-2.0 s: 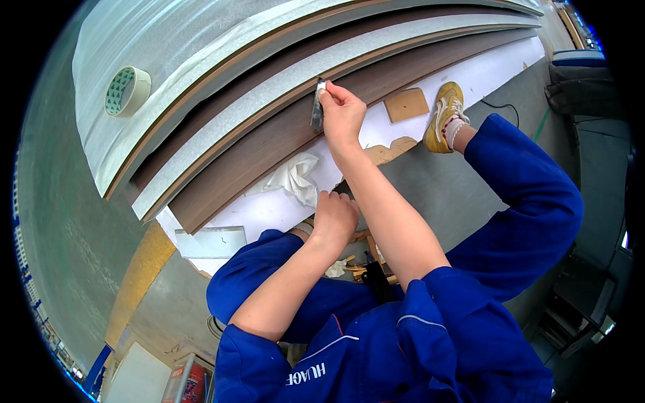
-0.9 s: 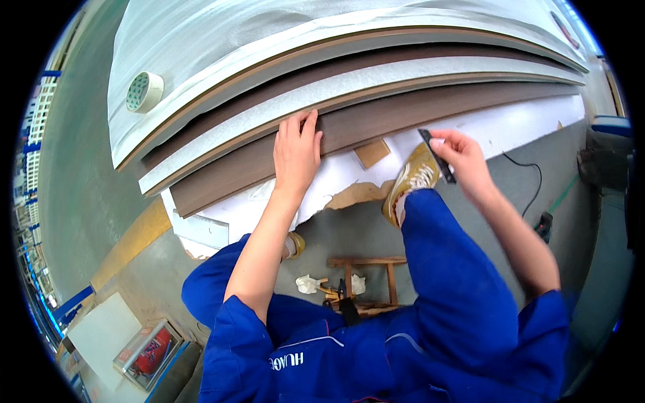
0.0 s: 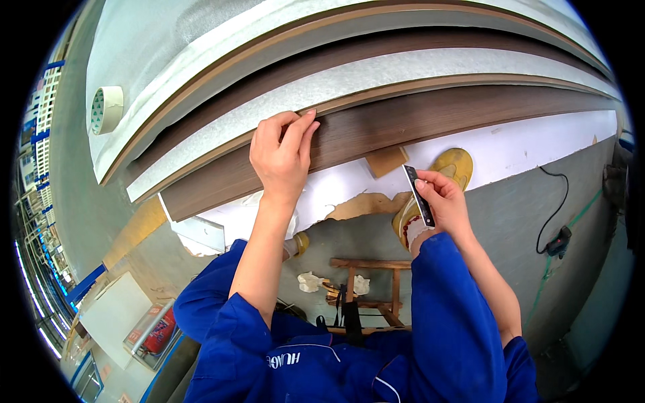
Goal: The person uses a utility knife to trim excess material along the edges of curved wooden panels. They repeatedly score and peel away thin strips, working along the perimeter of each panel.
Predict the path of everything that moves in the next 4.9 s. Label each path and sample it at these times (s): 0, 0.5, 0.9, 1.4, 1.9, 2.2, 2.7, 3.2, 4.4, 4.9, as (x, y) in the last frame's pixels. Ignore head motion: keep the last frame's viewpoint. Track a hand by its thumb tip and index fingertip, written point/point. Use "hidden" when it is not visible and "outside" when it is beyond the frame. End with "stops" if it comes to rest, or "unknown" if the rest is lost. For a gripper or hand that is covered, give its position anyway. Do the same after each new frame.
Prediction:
left hand: (314, 123)/(310, 114) (311, 113)/(306, 113) (309, 114)/(305, 112) (308, 114)/(306, 115) (314, 138)/(306, 144) (314, 126)/(307, 125) (321, 113)/(318, 115) (354, 162)/(355, 163) (348, 102)/(347, 97) (349, 106)/(348, 101)

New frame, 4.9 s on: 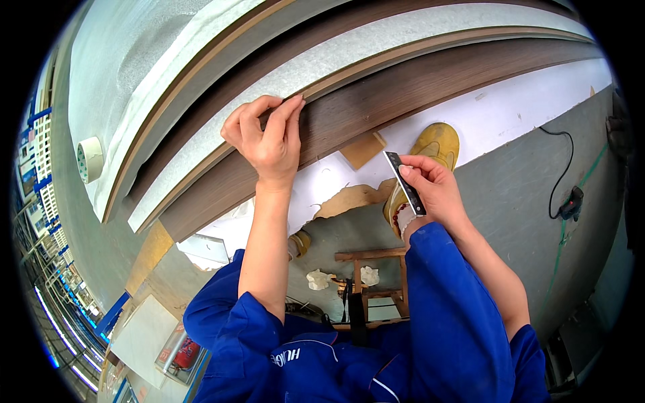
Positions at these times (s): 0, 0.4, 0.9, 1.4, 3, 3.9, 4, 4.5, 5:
left hand: (303, 105)/(299, 101) (306, 104)/(305, 93) (304, 102)/(303, 95) (306, 100)/(312, 92) (350, 81)/(372, 63) (356, 75)/(388, 56) (351, 80)/(382, 59) (410, 56)/(443, 41) (389, 63)/(423, 48)

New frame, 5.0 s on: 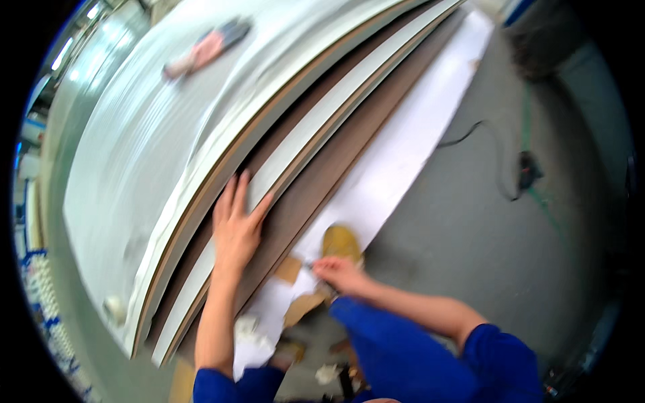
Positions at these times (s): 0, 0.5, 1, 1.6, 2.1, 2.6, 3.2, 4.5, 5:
left hand: (257, 215)/(268, 194) (271, 199)/(280, 173) (234, 260)/(236, 237) (263, 221)/(263, 192) (214, 273)/(218, 257) (229, 234)/(218, 218) (235, 222)/(222, 205) (214, 273)/(221, 257) (227, 249)/(243, 227)

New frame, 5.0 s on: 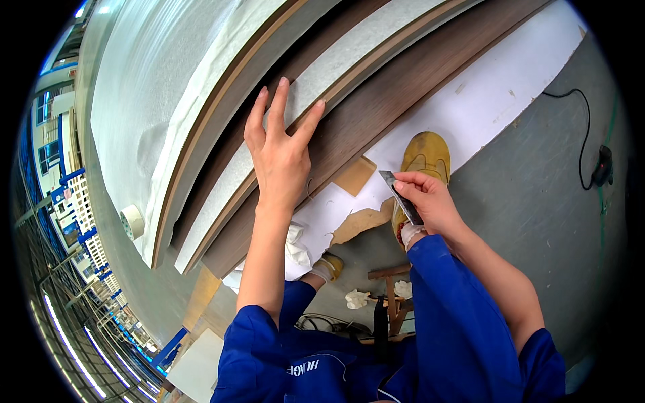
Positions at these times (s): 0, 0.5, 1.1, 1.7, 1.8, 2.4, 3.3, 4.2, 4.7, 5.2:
black utility knife blade: (401, 197) (401, 199) (386, 157) (347, 132) (346, 131) (337, 136) (384, 101) (412, 74) (412, 72) (408, 76)
left hand: (290, 135)/(320, 108) (303, 131)/(318, 110) (264, 176)/(241, 143) (243, 189)/(225, 150) stops
right hand: (396, 181)/(389, 179) (396, 181)/(390, 179) (379, 144)/(375, 133) (340, 116)/(344, 108) (339, 116)/(343, 109) (331, 117)/(336, 115) (379, 82)/(383, 74) (410, 57)/(411, 49) (410, 55)/(411, 47) (405, 59)/(404, 50)

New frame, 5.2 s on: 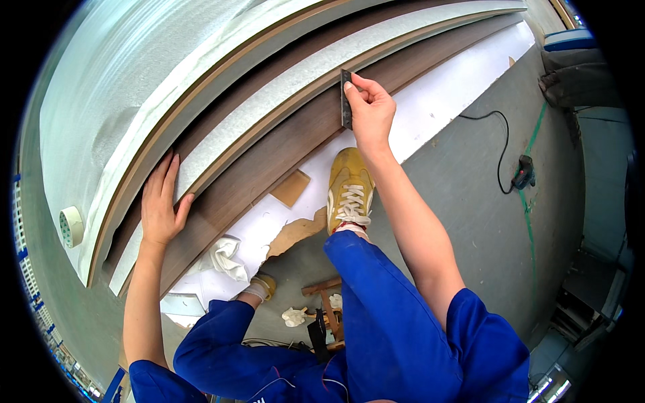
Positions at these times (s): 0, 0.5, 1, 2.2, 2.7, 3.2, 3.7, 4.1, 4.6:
black utility knife blade: (347, 99) (332, 110) (306, 173) (306, 197) (308, 202) (298, 213) (293, 210) (331, 164) (331, 154)
right hand: (347, 85)/(347, 78) (331, 97)/(331, 89) (304, 168)/(300, 157) (300, 188)/(294, 180) (303, 207)/(297, 203) (307, 212)/(298, 209) (298, 208)/(296, 208) (327, 169)/(324, 165) (328, 154)/(329, 150)

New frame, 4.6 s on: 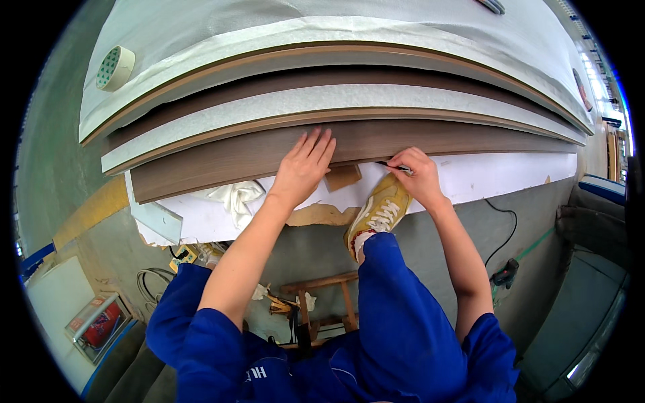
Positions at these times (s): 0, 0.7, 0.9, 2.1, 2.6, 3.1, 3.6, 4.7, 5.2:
black utility knife blade: (394, 167) (390, 162) (384, 163) (289, 171) (255, 174) (213, 179) (167, 186) (254, 164) (240, 168)
left hand: (325, 167)/(333, 139) (275, 275)/(274, 258) (276, 279)/(277, 260) (266, 289)/(267, 275) (272, 294)/(270, 283) (283, 292)/(282, 272) (302, 268)/(296, 250) (295, 280)/(296, 255) (298, 280)/(301, 254)
right hand: (392, 166)/(395, 163) (380, 163)/(388, 163) (374, 163)/(382, 163) (278, 173)/(289, 174) (248, 176)/(255, 176) (211, 181)/(218, 180) (167, 188)/(172, 180) (252, 166)/(257, 161) (237, 169)/(241, 165)

